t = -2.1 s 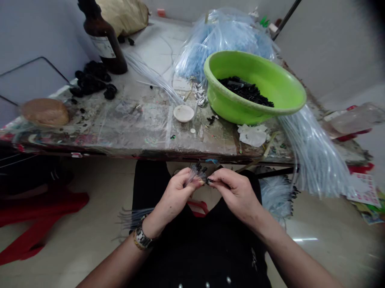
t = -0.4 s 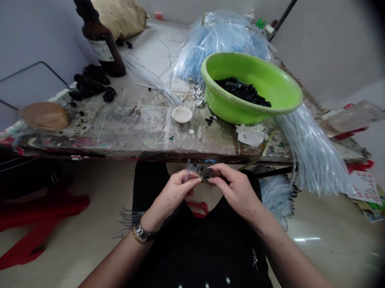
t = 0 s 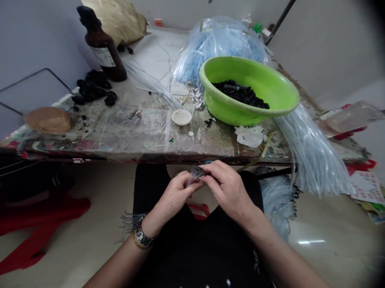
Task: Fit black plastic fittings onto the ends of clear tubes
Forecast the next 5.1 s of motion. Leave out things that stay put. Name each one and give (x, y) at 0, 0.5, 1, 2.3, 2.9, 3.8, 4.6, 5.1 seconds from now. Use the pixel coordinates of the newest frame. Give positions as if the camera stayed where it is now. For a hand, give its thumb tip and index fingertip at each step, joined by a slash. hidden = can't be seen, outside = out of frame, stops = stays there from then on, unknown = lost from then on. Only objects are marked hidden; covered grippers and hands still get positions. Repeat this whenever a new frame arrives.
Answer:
bundle of clear tubes: (191, 179) (181, 182) (179, 181) (172, 179) (171, 175) (166, 177) (166, 176) (170, 180)
black plastic fitting: hidden hidden hidden (208, 122) (196, 117) hidden (189, 139) (198, 153)
left hand: (202, 184)/(198, 187) (196, 184)/(193, 177) (192, 181)/(190, 176) (185, 165)/(183, 165) (182, 161)/(180, 162) (176, 160)/(176, 161) (178, 161)/(177, 161) (184, 165)/(182, 164)
right hand: (205, 175)/(198, 172) (205, 179)/(201, 182) (202, 177)/(201, 180) (211, 125)/(209, 126) (198, 117)/(195, 120) (182, 116)/(182, 121) (193, 140)/(192, 143) (200, 153)/(200, 159)

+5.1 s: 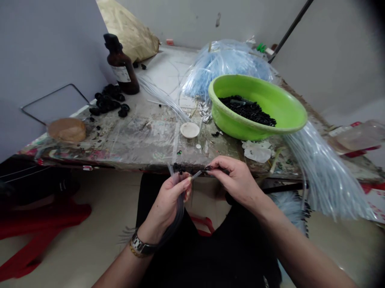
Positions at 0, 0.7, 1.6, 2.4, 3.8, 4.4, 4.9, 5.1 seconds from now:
bundle of clear tubes: (179, 194) (181, 197) (185, 194) (186, 191) (190, 193) (191, 193) (195, 194) (195, 195)
black plastic fitting: (208, 168) (209, 172) (213, 182) (211, 184) (213, 194) (215, 192) (216, 198) (216, 198)
left hand: (193, 180)/(191, 178) (197, 185)/(194, 183) (203, 188)/(200, 186) (204, 189)/(201, 190) (209, 194)/(206, 195) (209, 194)/(204, 196) (213, 199)/(207, 201) (214, 200)/(207, 204)
right hand: (210, 169)/(209, 174) (212, 173)/(212, 179) (217, 183)/(217, 190) (215, 184)/(215, 186) (217, 192)/(219, 201) (224, 194)/(216, 185) (221, 199)/(218, 204) (220, 199)/(219, 206)

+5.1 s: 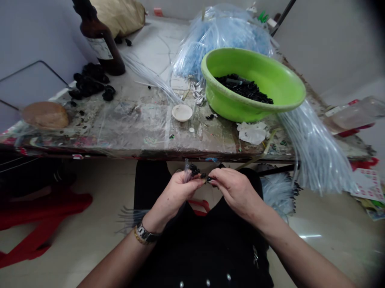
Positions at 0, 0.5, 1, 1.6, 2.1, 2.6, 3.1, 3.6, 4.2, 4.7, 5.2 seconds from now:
bundle of clear tubes: (187, 177) (189, 178) (192, 177) (191, 175) (212, 153) (214, 162) (207, 173) (202, 177) (201, 178) (199, 179) (201, 180)
left hand: (206, 181)/(200, 185) (207, 181)/(203, 183) (200, 178)/(197, 180) (200, 181)/(201, 170) (217, 163)/(220, 149) unknown
right hand: (212, 180)/(211, 186) (213, 173)/(209, 176) (200, 178)/(202, 177) (197, 171)/(198, 171) (215, 154)/(216, 151) (219, 156)/(220, 159) (221, 155)/(222, 158) (217, 156)/(221, 160) (218, 156)/(222, 160) (218, 155)/(216, 154) (215, 157)/(216, 161)

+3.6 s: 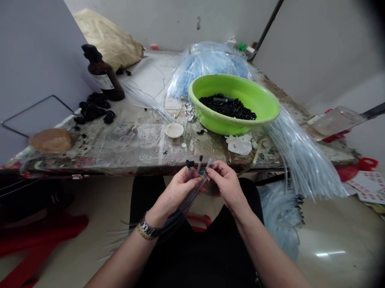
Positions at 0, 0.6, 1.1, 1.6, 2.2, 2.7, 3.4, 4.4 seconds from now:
bundle of clear tubes: (192, 190) (192, 192) (190, 192) (193, 194) (190, 193) (180, 188) (177, 188) (167, 183)
black plastic fitting: hidden hidden hidden hidden hidden hidden (196, 132) (187, 134)
left hand: (205, 180)/(200, 176) (203, 181)/(201, 179) (199, 180)/(196, 179) (202, 185)/(201, 182) (201, 188)/(199, 182) (191, 176)/(188, 180) (187, 177)/(185, 181) (176, 170)/(174, 174)
right hand: (206, 169)/(211, 173) (206, 169)/(211, 173) (207, 169)/(206, 168) (204, 170)/(206, 174) (201, 171)/(204, 175) (206, 148)/(204, 148) (199, 134)/(196, 136) (189, 137)/(187, 137)

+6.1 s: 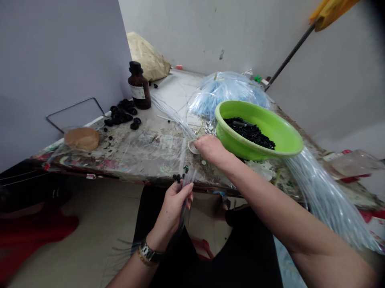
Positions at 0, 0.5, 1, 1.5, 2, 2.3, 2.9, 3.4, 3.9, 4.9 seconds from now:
bundle of clear tubes: (183, 200) (183, 199) (185, 201) (191, 207) (192, 209) (192, 210) (198, 204) stops
black plastic fitting: (199, 141) (200, 135) (210, 166) (225, 185) (226, 188) (225, 191) (226, 196) (229, 198) (228, 203) (225, 205)
left hand: (193, 183)/(190, 193) (194, 184)/(190, 193) (200, 187)/(194, 192) (206, 194)/(206, 195) (208, 197)/(207, 199) (209, 198)/(208, 200) (214, 202)/(206, 209) (217, 205)/(214, 208) (221, 207)/(217, 209) (218, 207)/(213, 209)
right hand: (200, 146)/(198, 149) (203, 137)/(200, 141) (212, 167)/(212, 170) (227, 188)/(226, 192) (228, 191)/(229, 196) (228, 193)/(229, 198) (230, 198)/(232, 206) (232, 201)/(233, 207) (232, 203)/(235, 212) (229, 208)/(228, 202)

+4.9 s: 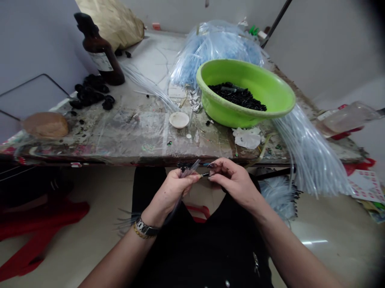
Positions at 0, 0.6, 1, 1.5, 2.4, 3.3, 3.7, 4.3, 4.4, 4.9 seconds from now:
bundle of clear tubes: (183, 178) (185, 179) (187, 180) (189, 183) (192, 182) (181, 184) (184, 184) stops
left hand: (200, 177)/(196, 180) (201, 181)/(198, 185) (204, 181)/(198, 187) (207, 182)/(202, 185) (207, 183)/(203, 184) (195, 173)/(191, 177) (198, 174)/(192, 177) (199, 174)/(194, 177) (199, 173)/(195, 177) (201, 175)/(196, 179)
right hand: (210, 176)/(210, 171) (212, 178)/(210, 183) (211, 181)/(211, 187) (214, 179)/(213, 183) (208, 168)/(209, 172) (208, 160)/(205, 161) (214, 130)/(213, 125) (213, 129)/(210, 128) (215, 131)/(211, 127) (209, 134)/(209, 123)

